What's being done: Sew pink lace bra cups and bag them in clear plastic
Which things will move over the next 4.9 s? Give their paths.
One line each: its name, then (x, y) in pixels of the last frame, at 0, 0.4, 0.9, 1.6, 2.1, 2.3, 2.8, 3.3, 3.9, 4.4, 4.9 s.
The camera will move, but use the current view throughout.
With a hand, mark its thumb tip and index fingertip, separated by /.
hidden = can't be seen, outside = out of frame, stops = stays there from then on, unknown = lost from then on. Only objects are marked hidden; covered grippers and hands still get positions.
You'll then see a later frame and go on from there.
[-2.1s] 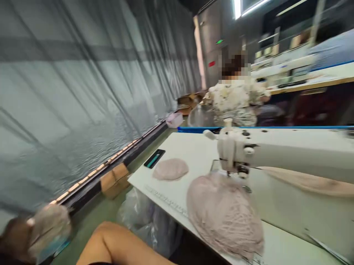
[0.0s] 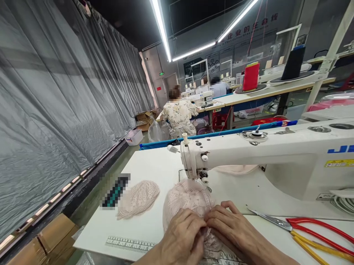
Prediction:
left hand: (202, 238)/(212, 230) (197, 232)/(210, 221) (203, 223)/(211, 221) (204, 228)/(210, 222) (199, 227)/(214, 228) (206, 237)/(213, 229) (202, 220)/(206, 225) (212, 235)/(214, 229) (203, 227)/(215, 236) (210, 235)/(212, 234) (200, 220)/(210, 231)
right hand: (213, 224)/(207, 230) (215, 220)/(208, 227) (214, 217)/(211, 224) (216, 217)/(209, 222) (223, 226)/(213, 228) (221, 224)/(212, 229) (224, 237)/(219, 237) (223, 224)/(216, 231) (225, 240)/(214, 244) (224, 227)/(216, 234) (214, 238)/(210, 241)

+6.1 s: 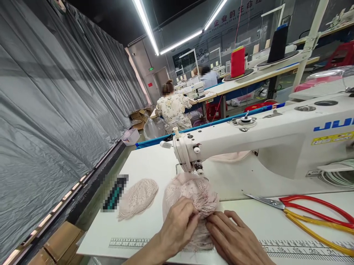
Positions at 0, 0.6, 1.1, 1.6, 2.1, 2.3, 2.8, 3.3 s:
large stack of pink lace cup pieces: (191, 210) (192, 209) (191, 210) (189, 210) (189, 210) (188, 209) (187, 207) (183, 208)
left hand: (197, 213)/(198, 221) (200, 218)/(201, 221) (192, 210)/(196, 218) (198, 221)/(200, 218) (189, 214)/(199, 225) (191, 225)/(201, 225) (187, 210)/(186, 215) (190, 222)/(190, 202)
right hand: (215, 227)/(207, 232) (216, 217)/(205, 217) (217, 229)/(205, 228) (211, 219)/(205, 222) (211, 231)/(205, 240) (213, 227)/(204, 234) (201, 234)/(193, 231) (201, 223)/(191, 221)

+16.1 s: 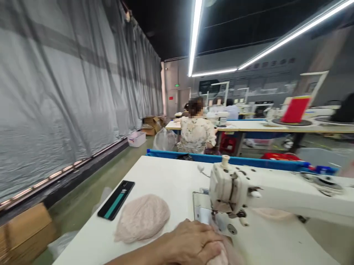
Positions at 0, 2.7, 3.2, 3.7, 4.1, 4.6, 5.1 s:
small stack of pink lace cup pieces: (143, 218) hidden (154, 218) (140, 215) (145, 212) (150, 207) (150, 208)

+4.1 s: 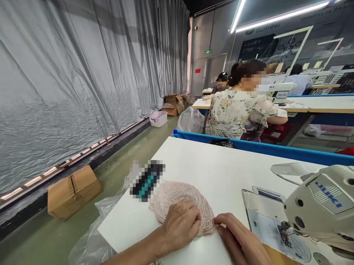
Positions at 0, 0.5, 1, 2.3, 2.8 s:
left hand: (196, 220)/(198, 224) (200, 219)/(201, 225) (200, 212)/(200, 220) (200, 218)/(201, 224) (198, 209)/(198, 218)
right hand: (221, 226)/(214, 225) (220, 229)/(214, 232) (222, 230)/(209, 222) (216, 224)/(217, 225) (218, 236)/(215, 242)

